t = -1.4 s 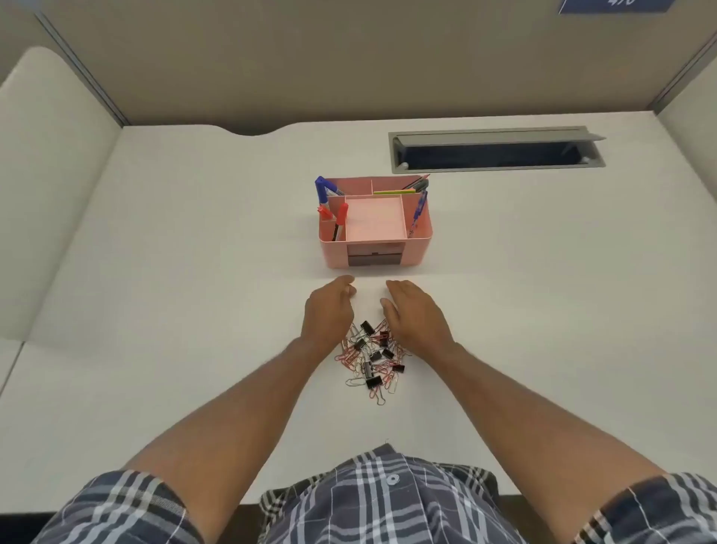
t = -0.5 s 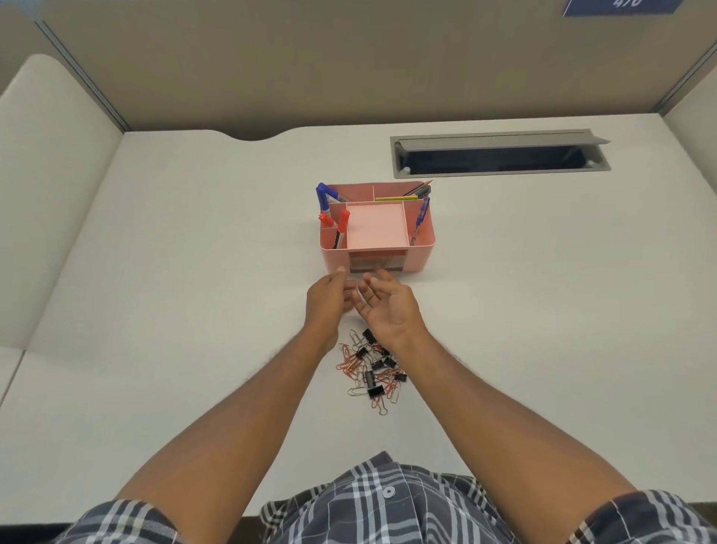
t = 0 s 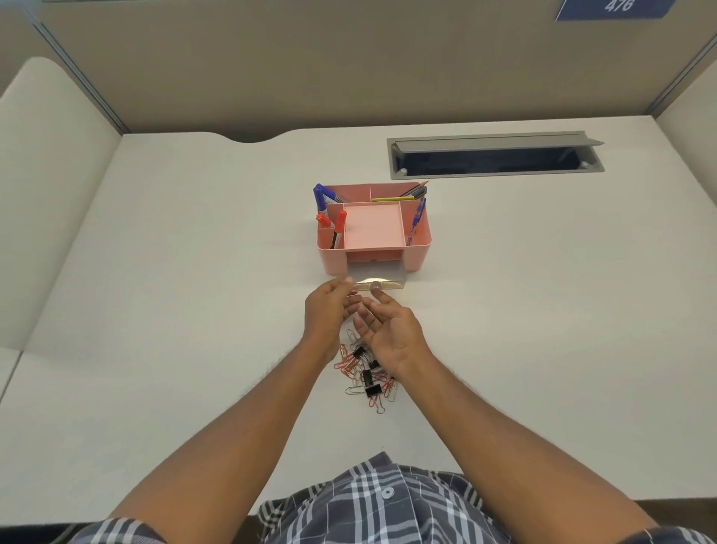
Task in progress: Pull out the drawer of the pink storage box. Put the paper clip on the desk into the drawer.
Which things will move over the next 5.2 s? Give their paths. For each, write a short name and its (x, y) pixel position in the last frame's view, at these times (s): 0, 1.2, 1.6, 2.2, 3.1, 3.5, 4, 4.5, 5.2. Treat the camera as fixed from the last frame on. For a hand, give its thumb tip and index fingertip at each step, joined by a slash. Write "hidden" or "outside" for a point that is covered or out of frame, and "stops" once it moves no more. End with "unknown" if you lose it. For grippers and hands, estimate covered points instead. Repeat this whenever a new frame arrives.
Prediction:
red paper clip: hidden hidden (392, 333) (386, 262) (389, 275) (389, 275) (389, 275) (389, 275) hidden
red paper clip: hidden hidden hidden hidden hidden (393, 339) (393, 341) (395, 340) (381, 262)
left hand: (350, 280)/(355, 284) (351, 336)/(359, 331) (342, 326)/(353, 326) (357, 264)/(368, 261) (378, 337)/(372, 342) (375, 335)/(372, 339) (375, 333)/(369, 335) (371, 335)/(368, 341) (363, 261)/(364, 263)
right hand: (367, 306)/(368, 288) (395, 336)/(392, 342) (401, 333)/(397, 338) (394, 261)/(387, 260) (400, 344)/(401, 344) (408, 336)/(399, 339) (399, 340)/(395, 336) (405, 338)/(402, 344) (392, 262)/(384, 264)

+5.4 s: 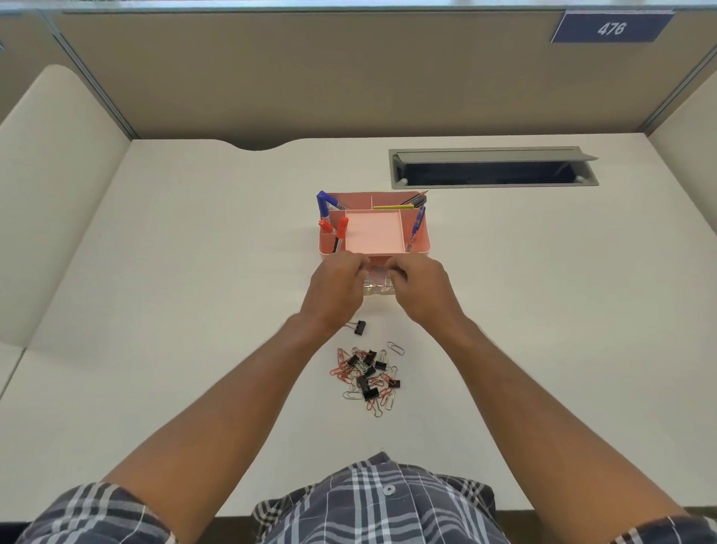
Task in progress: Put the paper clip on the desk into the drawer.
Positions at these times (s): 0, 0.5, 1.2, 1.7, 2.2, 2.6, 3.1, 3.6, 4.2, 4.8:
black binder clip: (370, 358) (370, 358) (370, 358) (370, 358) (370, 358) (370, 358) (370, 358) (365, 349) (343, 331) hidden
silver paper clip: (395, 348) (389, 348) (389, 346) (385, 341) (386, 339) (384, 281) hidden hidden hidden hidden
left hand: (360, 270)/(365, 268) (361, 350)/(364, 342) (341, 339)/(350, 338) (355, 349)/(355, 348) (349, 345)/(351, 349) (354, 286)/(357, 287) (349, 299)/(354, 297) (363, 349)/(374, 339) (348, 330)/(351, 322) (346, 348)/(350, 341)
right hand: (397, 271)/(386, 272) (386, 352)/(393, 345) (396, 339)/(398, 343) (394, 343)/(396, 346) (398, 346)/(393, 349) (394, 286)/(391, 287) (386, 290)/(381, 291) (379, 352)/(379, 350) (390, 353)/(384, 354) (388, 341)/(375, 332)

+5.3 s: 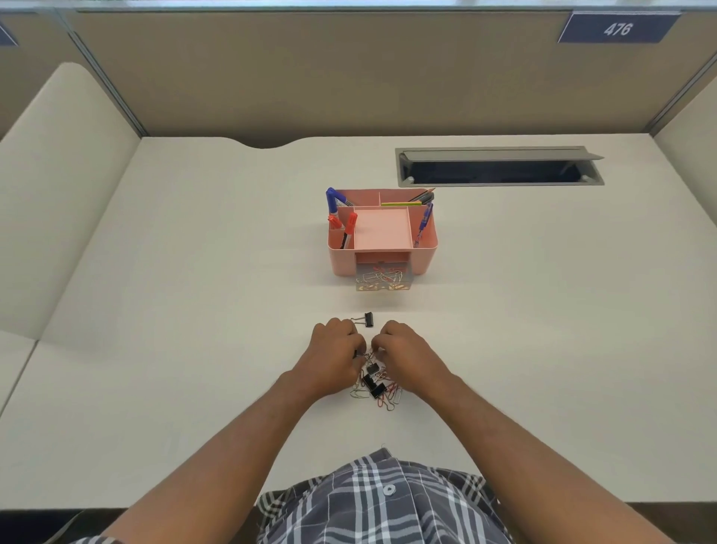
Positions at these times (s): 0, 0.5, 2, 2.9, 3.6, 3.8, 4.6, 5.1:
left hand: (363, 356)/(364, 352) (360, 343)/(363, 347) (346, 333)/(355, 329) (349, 353)/(352, 356) (349, 319)/(358, 318) (357, 282)/(364, 279) (332, 353)/(341, 339) (344, 352)/(344, 350)
right hand: (382, 348)/(377, 350) (384, 348)/(379, 345) (387, 336)/(381, 336) (386, 350)/(388, 351) (391, 315)/(392, 320) (399, 275)/(398, 278) (376, 332)/(371, 328) (363, 348)/(364, 348)

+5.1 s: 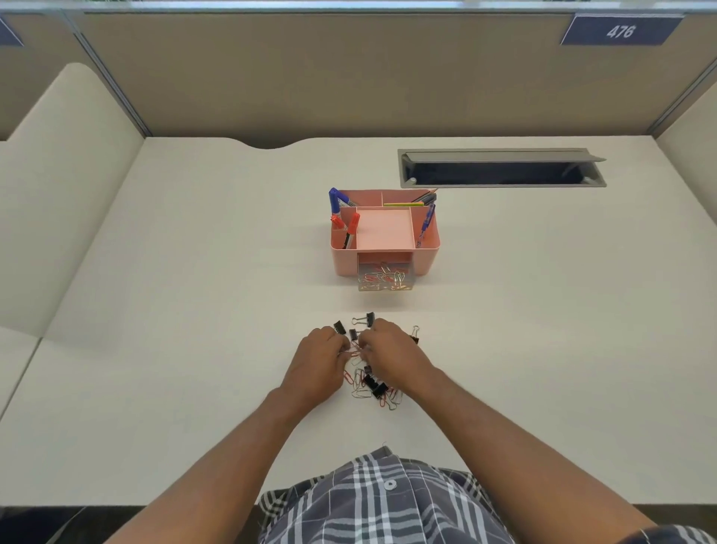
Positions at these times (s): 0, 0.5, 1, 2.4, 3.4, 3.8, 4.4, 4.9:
red paper clip: hidden (370, 351) (382, 329) hidden hidden hidden hidden hidden
red paper clip: (351, 353) (355, 343) (359, 332) hidden hidden hidden hidden hidden
left hand: (346, 352)/(346, 350) (346, 354)/(355, 353) (349, 330)/(357, 319) (366, 351)/(373, 344) (354, 350)/(365, 351) (355, 351)/(359, 353) (359, 348)/(355, 355) (358, 317)/(362, 321)
right hand: (365, 348)/(366, 348) (387, 347)/(381, 346) (391, 331)/(384, 332) (394, 354)/(394, 355) (400, 353)/(394, 356) (406, 334)/(400, 328) (404, 333)/(400, 336) (398, 309)/(397, 316)

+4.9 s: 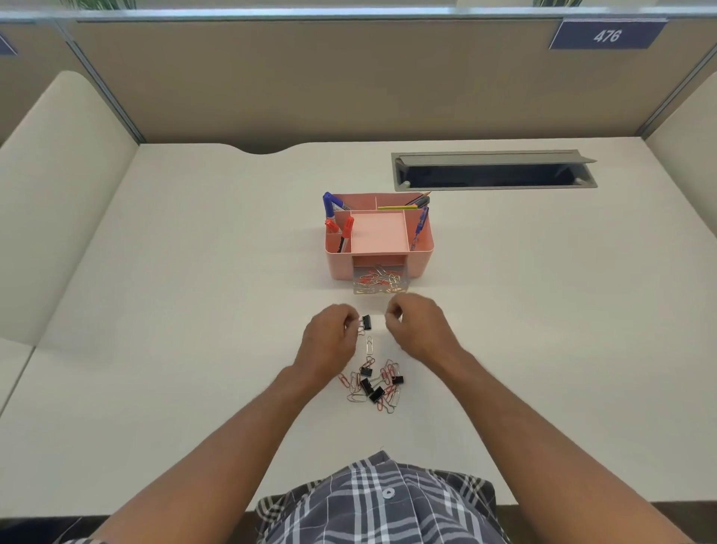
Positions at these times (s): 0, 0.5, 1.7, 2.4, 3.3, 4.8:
left hand: (353, 320)/(357, 324) (359, 278)/(367, 276) (358, 358)/(358, 347) (363, 344)/(362, 344) (360, 355)/(357, 360) (365, 354)/(359, 365)
right hand: (393, 312)/(392, 319) (394, 266)/(394, 270) (398, 354)/(402, 358) (389, 350)/(380, 331) (398, 355)/(390, 357) (401, 362)/(400, 365)

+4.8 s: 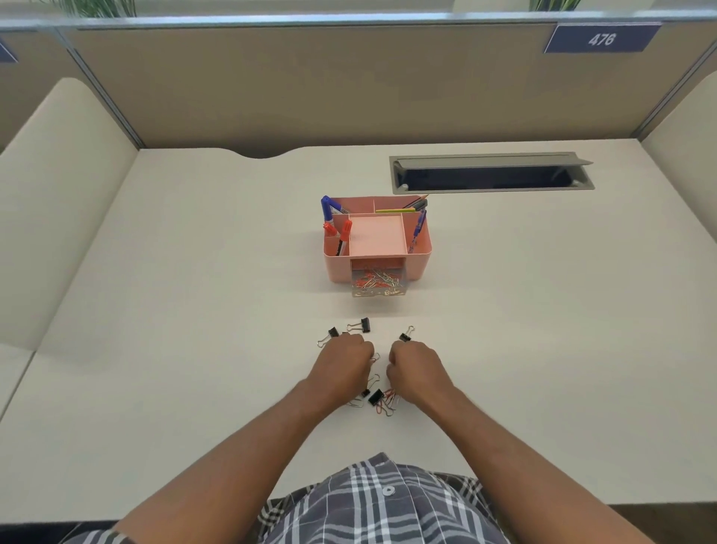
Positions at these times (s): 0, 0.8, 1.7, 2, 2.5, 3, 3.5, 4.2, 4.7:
black binder clip: (365, 393) (365, 393) (365, 393) (365, 393) (363, 377) (382, 347) stops
black binder clip: (376, 397) (376, 397) (376, 397) (376, 397) (376, 397) (375, 400) (379, 363) (390, 357) (385, 357)
left hand: (364, 356)/(358, 367) (360, 343)/(363, 346) (365, 268)/(370, 272) (358, 280)/(365, 279) (334, 371)/(345, 366) (344, 390)/(354, 375) (346, 380)/(351, 375) (349, 383)/(356, 366) (349, 381)/(354, 369)
right hand: (400, 364)/(399, 367) (402, 364)/(401, 363) (395, 271)/(389, 274) (393, 284)/(385, 283) (363, 377)/(362, 372) (373, 387)/(370, 383) (385, 356)/(392, 364) (397, 376)/(391, 376) (394, 381)/(382, 372)

